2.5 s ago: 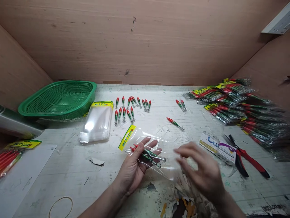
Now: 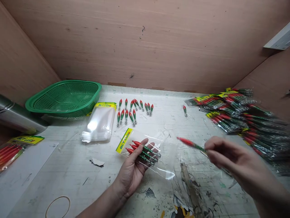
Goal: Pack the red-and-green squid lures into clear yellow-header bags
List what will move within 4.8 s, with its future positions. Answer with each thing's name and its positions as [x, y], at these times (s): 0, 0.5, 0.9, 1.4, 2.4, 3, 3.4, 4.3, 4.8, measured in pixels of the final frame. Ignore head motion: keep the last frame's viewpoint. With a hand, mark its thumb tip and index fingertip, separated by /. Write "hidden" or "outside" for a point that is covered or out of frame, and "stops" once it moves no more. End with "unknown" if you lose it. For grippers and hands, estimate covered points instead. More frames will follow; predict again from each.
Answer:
clear yellow-header bag: [144, 154] [146, 156] [146, 156] [147, 158] [145, 155] [147, 157] [153, 163] [160, 160] [158, 156]
red-and-green squid lure: [139, 157] [142, 160] [142, 161] [142, 161] [141, 160] [142, 163] [146, 164] hidden hidden
red-and-green squid lure: [142, 154] [147, 158] [146, 159] [146, 158] [144, 157] [146, 160] [151, 163] hidden hidden
red-and-green squid lure: [145, 150] [150, 154] [149, 155] [149, 155] [148, 154] [150, 157] [156, 160] hidden hidden
red-and-green squid lure: [193, 145] [161, 150] [155, 152] [151, 149] [149, 147] [152, 150] [159, 156] hidden hidden
red-and-green squid lure: [185, 110] [185, 110] [185, 110] [185, 110] [188, 167] [162, 152] [162, 153] hidden hidden
left hand: [142, 146]/[146, 141] [147, 149]/[150, 142] [148, 149]/[152, 144] [147, 150]/[150, 143] [146, 149]/[148, 142] [149, 153]/[149, 143] [155, 158]/[158, 154] [163, 182]/[172, 165] [161, 178]/[168, 162]
right hand: [205, 152]/[205, 153] [175, 164]/[171, 156] [174, 168]/[170, 159] [188, 146]/[186, 143] [213, 187]/[208, 172] [178, 171]/[174, 169] [181, 169]/[178, 163] [173, 177]/[170, 180] [170, 175]/[164, 174]

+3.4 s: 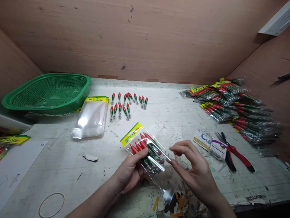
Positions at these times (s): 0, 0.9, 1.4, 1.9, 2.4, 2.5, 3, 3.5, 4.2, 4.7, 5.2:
clear yellow-header bag: [147, 154] [154, 151] [152, 148] [153, 145] [153, 150] [153, 150] [152, 151] [151, 146] [152, 148] stops
red-and-green squid lure: [140, 156] hidden hidden hidden [147, 149] stops
red-and-green squid lure: [145, 154] hidden hidden hidden [150, 149] stops
red-and-green squid lure: [149, 152] hidden hidden hidden [154, 148] stops
red-and-green squid lure: [155, 145] hidden hidden hidden [161, 148] stops
left hand: [148, 149]/[152, 146] [157, 171]/[165, 155] [156, 168]/[162, 153] [156, 165]/[162, 151] [149, 170]/[142, 153] [149, 170]/[141, 153] [145, 171]/[141, 156] [147, 168]/[152, 161] [142, 181]/[155, 180] [145, 171]/[149, 175] [144, 158]/[144, 164]
right hand: [174, 158]/[170, 153] [166, 166]/[164, 169] [164, 165]/[159, 164] [165, 164]/[160, 164] [151, 181]/[147, 183] [149, 179]/[147, 184] [221, 153]/[220, 155] [156, 167]/[154, 164] [174, 179]/[165, 176] [173, 182]/[167, 185] [167, 158]/[166, 164]

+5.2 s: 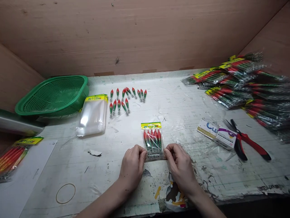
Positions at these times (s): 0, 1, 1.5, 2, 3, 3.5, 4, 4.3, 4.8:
clear yellow-header bag: [153, 141] [152, 138] [227, 61] hidden hidden hidden hidden hidden hidden
clear yellow-header bag: hidden hidden [93, 112] [94, 118] [96, 131] [103, 135] [110, 134] stops
red-and-green squid lure: [127, 104] [127, 104] [127, 104] [127, 104] [127, 103] [134, 133] [112, 135] [115, 135] [111, 137]
left hand: [144, 151]/[144, 157] [153, 144]/[143, 147] unknown
right hand: [167, 150]/[166, 156] [162, 143]/[165, 146] [243, 53]/[245, 66] [186, 113]/[187, 110] [126, 106]/[128, 108] [141, 137]/[140, 141] [125, 141]/[114, 131] [128, 139]/[118, 134] [131, 138]/[123, 135]

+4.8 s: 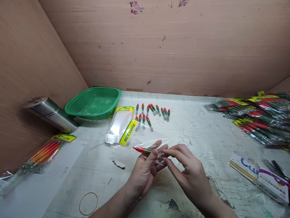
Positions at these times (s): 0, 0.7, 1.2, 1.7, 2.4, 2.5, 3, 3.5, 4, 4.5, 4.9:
clear yellow-header bag: [147, 150] [151, 149] [143, 148] [126, 140] [144, 143] [144, 144] [145, 149] [147, 150] [151, 153] stops
red-and-green squid lure: [147, 152] [149, 147] [139, 148] [123, 139] [140, 146] [142, 148] [142, 153] [139, 152] [143, 153] stops
red-and-green squid lure: [149, 122] [149, 122] [149, 122] [149, 122] [156, 144] [149, 143] [144, 147] [142, 147] [146, 149] stops
red-and-green squid lure: [166, 113] [166, 113] [166, 113] [166, 113] [166, 113] [166, 113] [166, 113] [165, 113] [183, 124] [193, 130] [194, 133]
red-and-green squid lure: [169, 114] [169, 114] [169, 114] [169, 114] [169, 114] [169, 114] [169, 114] [169, 113] [186, 124] [198, 135] [198, 135]
left hand: [154, 147]/[159, 141] [153, 146]/[163, 143] [147, 144]/[154, 140] [130, 134]/[134, 127] [148, 142]/[155, 137] [152, 145]/[158, 139] [144, 143]/[153, 134] [142, 139]/[152, 134] [147, 143]/[157, 139] stops
right hand: [168, 157]/[161, 153] [168, 155]/[160, 151] [162, 161]/[159, 160] [155, 129]/[154, 129] [171, 155]/[165, 147] [166, 152]/[158, 145] [167, 155]/[159, 150] [167, 119]/[169, 120] [194, 131]/[192, 129] [207, 131]/[208, 129] [200, 137]/[204, 137]

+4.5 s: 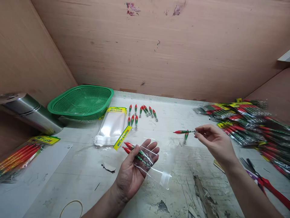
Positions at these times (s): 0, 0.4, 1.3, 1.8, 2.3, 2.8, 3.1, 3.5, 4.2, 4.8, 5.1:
red-and-green squid lure: [135, 156] [135, 156] [137, 160] [140, 161] [135, 160] [134, 160] [134, 160] [135, 160] [133, 163] [132, 160] [133, 160]
red-and-green squid lure: [138, 151] [138, 152] [141, 155] [144, 156] [138, 157] [137, 157] [137, 156] [137, 156] [136, 160] [134, 156] [135, 156]
red-and-green squid lure: [183, 132] [183, 135] [151, 155] [148, 151] [141, 151] [140, 152] [139, 150] [141, 150] [139, 155] [137, 152] [138, 152]
red-and-green squid lure: [186, 136] [186, 136] [186, 136] [186, 136] [186, 136] [191, 138] [175, 174] [149, 155] [141, 150] [139, 147] [140, 147]
red-and-green squid lure: [155, 114] [155, 114] [155, 114] [155, 114] [155, 114] [155, 114] [155, 114] [155, 114] [155, 114] [166, 119] [174, 173]
left hand: [139, 145]/[149, 141] [140, 145]/[149, 142] [141, 148]/[152, 142] [145, 152]/[151, 142] [138, 147]/[141, 138] [137, 146]/[140, 139] [137, 146]/[140, 138] [138, 145]/[141, 139] [141, 149]/[141, 144] stops
right hand: [195, 133]/[196, 131] [189, 139]/[192, 138] [166, 164]/[164, 158] [163, 159]/[164, 157] [190, 138]/[193, 142] [197, 149]/[198, 153] [187, 186]/[187, 189] [163, 169]/[158, 162] [171, 166]/[167, 162] [172, 126]/[172, 129] [195, 186]/[192, 180]

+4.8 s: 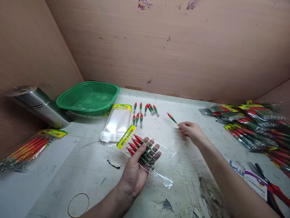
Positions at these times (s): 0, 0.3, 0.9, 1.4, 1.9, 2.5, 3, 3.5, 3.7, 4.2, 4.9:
clear yellow-header bag: [144, 153] [143, 153] [146, 155] [147, 155] [152, 160] [158, 162] [160, 163] [164, 167] [162, 165] [162, 165] [164, 161]
red-and-green squid lure: [138, 157] [139, 158] [141, 161] [142, 162] [145, 164] [151, 166] [155, 168] [158, 170] [158, 169] [157, 168] [158, 162]
red-and-green squid lure: [140, 153] [141, 153] [144, 157] [144, 158] [149, 160] [155, 164] [159, 166] [162, 168] [161, 166] [160, 166] [161, 161]
red-and-green squid lure: [143, 150] [144, 150] [147, 153] [147, 154] [152, 156] [159, 161] [162, 164] [165, 166] [164, 165] [163, 165] [164, 161]
red-and-green squid lure: [145, 145] [147, 146] [151, 149] [151, 150] [157, 154] [164, 160] [166, 163] [168, 165] [167, 164] [166, 164] [168, 160]
red-and-green squid lure: [173, 119] [182, 173] [159, 152] [159, 149] [161, 152] [168, 158] [170, 161] [172, 164] [171, 163] [170, 163] [172, 161]
left hand: [146, 145]/[146, 139] [147, 146]/[148, 140] [150, 148]/[150, 141] [151, 149]/[150, 140] [158, 155]/[158, 146] [171, 163]/[168, 158] [169, 163]/[166, 156] [161, 195]/[154, 184] [164, 196]/[154, 176] [159, 195]/[150, 176] [157, 193]/[163, 195]
right hand: [179, 126]/[178, 128] [204, 188]/[201, 181] [175, 169]/[173, 167] [174, 168]/[172, 162] [177, 175]/[183, 170] [182, 184]/[180, 178] [184, 183]/[181, 184] [186, 200]/[182, 205] [170, 209]/[166, 211] [220, 173]/[218, 175] [188, 194]/[178, 195]

